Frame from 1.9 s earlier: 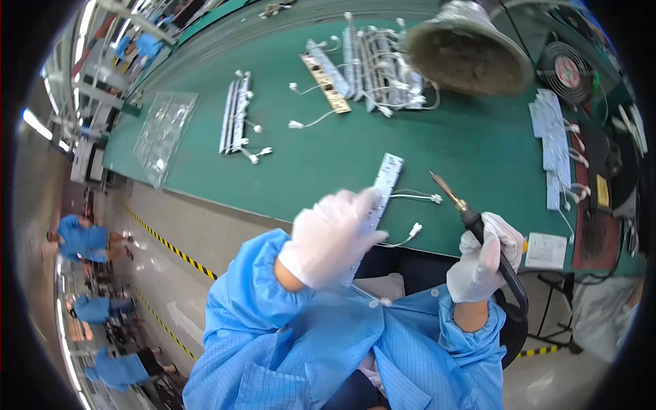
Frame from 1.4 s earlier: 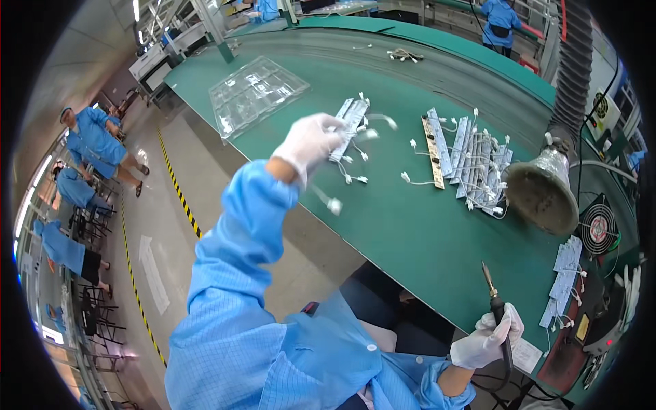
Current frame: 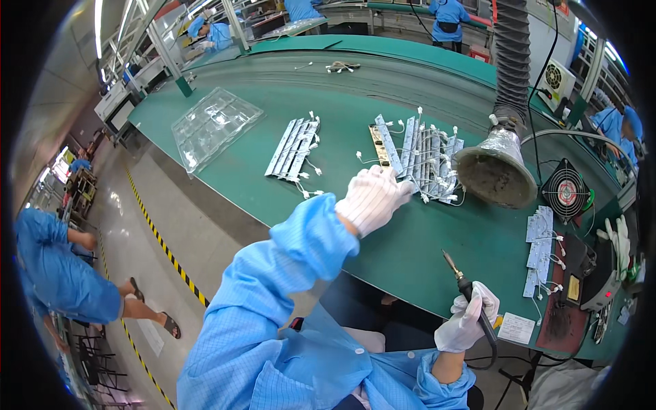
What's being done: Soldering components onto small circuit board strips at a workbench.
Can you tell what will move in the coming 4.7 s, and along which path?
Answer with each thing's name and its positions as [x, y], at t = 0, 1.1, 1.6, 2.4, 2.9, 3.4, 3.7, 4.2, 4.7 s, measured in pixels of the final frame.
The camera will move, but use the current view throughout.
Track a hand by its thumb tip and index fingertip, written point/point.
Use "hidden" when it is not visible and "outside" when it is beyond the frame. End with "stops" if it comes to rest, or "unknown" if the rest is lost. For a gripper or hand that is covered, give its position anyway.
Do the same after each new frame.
soldering iron: [472, 297] [470, 301] [487, 299] [457, 303] [456, 303] [457, 305] [455, 305] [453, 304] [467, 306]
circuit board strip with wires: [380, 152] [352, 123] [385, 207] [433, 249] [433, 249] [429, 249] [429, 248] [417, 254] [404, 260]
left hand: [402, 197]/[403, 187] [348, 122]/[345, 118] [362, 213]/[381, 208] [417, 261]/[428, 240] stops
right hand: [470, 300]/[475, 292] [472, 294]/[470, 286] [490, 302]/[491, 294] [455, 302]/[458, 294] [458, 304]/[459, 294] [456, 306]/[459, 298] [452, 304]/[460, 294] [453, 305]/[455, 293] [457, 302]/[477, 298]

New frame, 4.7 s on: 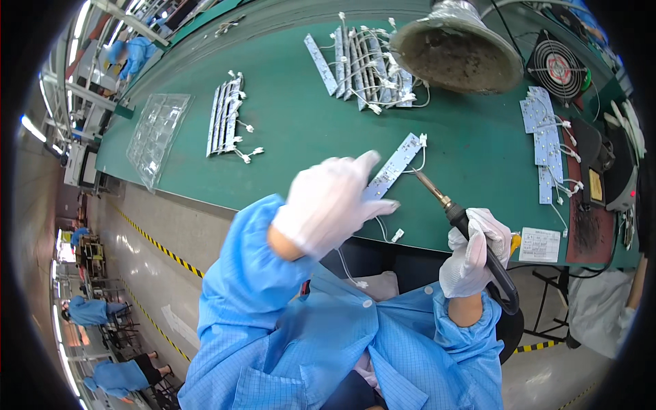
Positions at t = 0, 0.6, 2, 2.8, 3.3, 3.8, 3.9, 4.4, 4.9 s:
soldering iron: [468, 232] [453, 238] [460, 235] [468, 231] [465, 232] [465, 234] [465, 234] [462, 232] [471, 223]
circuit board strip with wires: [374, 192] [384, 190] [384, 190] [375, 203] [376, 204] [373, 205] [374, 204] [373, 204] [356, 214]
left hand: [386, 203]/[370, 167] [397, 193]/[389, 176] [399, 192]/[387, 175] [407, 192]/[405, 179] [406, 187]/[405, 181] [402, 187]/[397, 173] [405, 190]/[399, 172] [402, 189]/[400, 176] [362, 238]/[363, 203]
right hand: [456, 227]/[477, 221] [454, 236]/[456, 223] [455, 231]/[457, 221] [456, 229]/[478, 220] [464, 234]/[466, 221] [456, 228]/[475, 220] [459, 229]/[471, 219] [456, 228]/[473, 217] [464, 222]/[481, 211]

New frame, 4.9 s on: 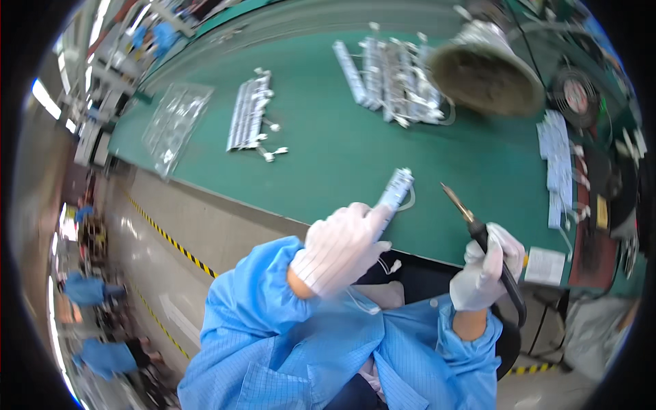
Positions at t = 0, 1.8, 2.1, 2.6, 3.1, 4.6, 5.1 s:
soldering iron: [484, 242] [490, 233] [488, 241] [491, 237] [491, 242] [473, 257] [467, 257]
circuit board strip with wires: [374, 223] [230, 120] stops
circuit board strip with wires: [350, 72] [350, 72] [331, 68] [334, 157] [352, 196] [430, 188] [430, 188]
left hand: [378, 248]/[383, 214] [351, 81]/[337, 87] [351, 66]/[341, 77] [338, 180]/[323, 160] [336, 214]/[334, 180] [416, 203]/[423, 177] [416, 202]/[423, 177]
right hand: [477, 240]/[495, 232] [487, 232]/[497, 224] [494, 236]/[486, 226] [492, 235]/[496, 226] [483, 238]/[501, 235] [476, 254]/[477, 243] [468, 254]/[472, 247]

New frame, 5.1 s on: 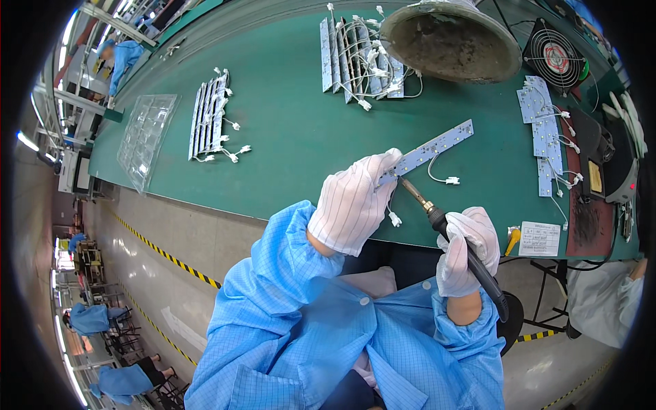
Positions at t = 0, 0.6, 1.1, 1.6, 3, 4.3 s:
soldering iron: [452, 238] [468, 232] [459, 235] [451, 236] [472, 229] [463, 230]
circuit board strip with wires: [403, 166] [367, 192] [384, 181] [383, 181] [365, 188] [365, 199]
left hand: [390, 183]/[394, 155] [371, 209]/[360, 167] [391, 193]/[386, 175] [387, 192]/[386, 179] [393, 168]/[366, 130] [402, 182]/[391, 163]
right hand: [453, 234]/[456, 227] [471, 230]/[476, 221] [455, 230]/[468, 222] [455, 236]/[457, 220] [462, 222]/[485, 218] [456, 226]/[475, 218]

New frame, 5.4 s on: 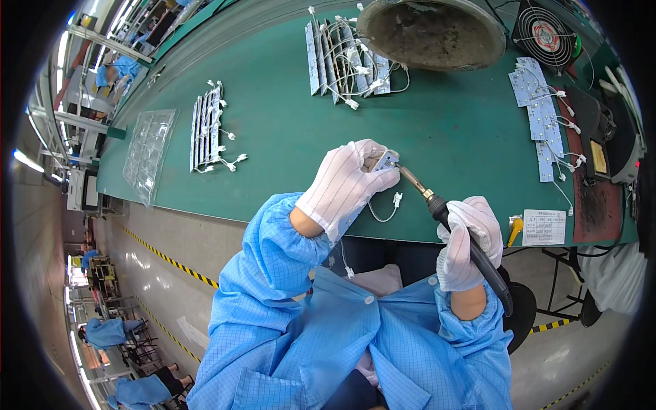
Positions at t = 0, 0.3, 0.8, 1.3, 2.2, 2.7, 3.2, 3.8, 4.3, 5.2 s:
soldering iron: [454, 225] [469, 218] [479, 213] [482, 206] [486, 191] [484, 206] [483, 212] [490, 210] [499, 208] [443, 231]
circuit board strip with wires: [361, 199] [351, 212] [221, 158] [194, 138] hidden hidden hidden hidden hidden hidden
circuit board strip with wires: [312, 58] [312, 58] [312, 58] [312, 58] [312, 58] [312, 58] [307, 62] [308, 167] [305, 166] [369, 172]
bunch of circuit board strips: [206, 129] [206, 129] [206, 129] [207, 130] [263, 10] [236, 20] stops
left hand: [396, 178]/[382, 159] [365, 194]/[344, 150] [226, 161]/[221, 148] [195, 136]/[187, 128] [287, 20]/[278, 11] [269, 45]/[262, 42] [313, 78]/[305, 80] [299, 188]/[293, 175] [301, 184]/[295, 156] [371, 192]/[362, 183]
right hand: [455, 220]/[458, 214] [455, 216]/[480, 203] [477, 216]/[477, 199] [477, 213]/[486, 193] [490, 208]/[492, 197] [488, 215]/[493, 206] [473, 201]/[480, 192] [487, 197]/[489, 182] [499, 204]/[498, 186] [444, 227]/[440, 214]

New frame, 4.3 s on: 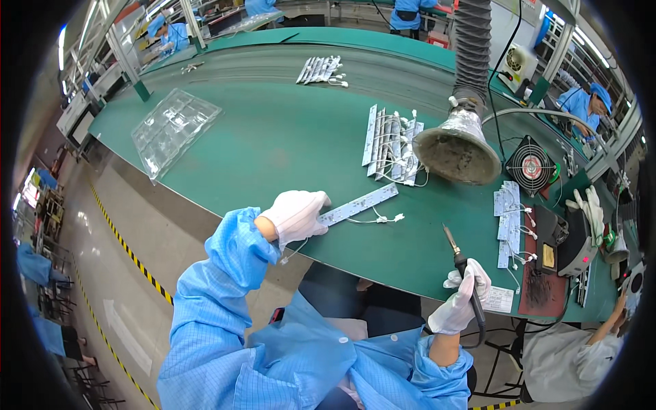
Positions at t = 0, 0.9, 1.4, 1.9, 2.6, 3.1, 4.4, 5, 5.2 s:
soldering iron: [466, 279] [428, 285] [424, 283] [426, 286] [423, 286] [433, 282] stops
circuit board strip with wires: [338, 214] [387, 234] [387, 234] [388, 233] [386, 233] [385, 238] stops
left hand: [323, 227]/[325, 203] [380, 250]/[371, 242] [378, 248]/[370, 241] [379, 247]/[370, 240] [377, 247]/[370, 240] [371, 258]/[358, 247] [388, 248]/[385, 243] [387, 245]/[381, 234] [388, 244]/[382, 235]
right hand: [468, 275]/[469, 265] [430, 282]/[428, 274] [425, 283]/[425, 272] [425, 283]/[427, 275] [420, 286]/[424, 275] [427, 283]/[438, 271] [426, 285]/[432, 274] [430, 282]/[436, 274] [432, 281]/[434, 274]

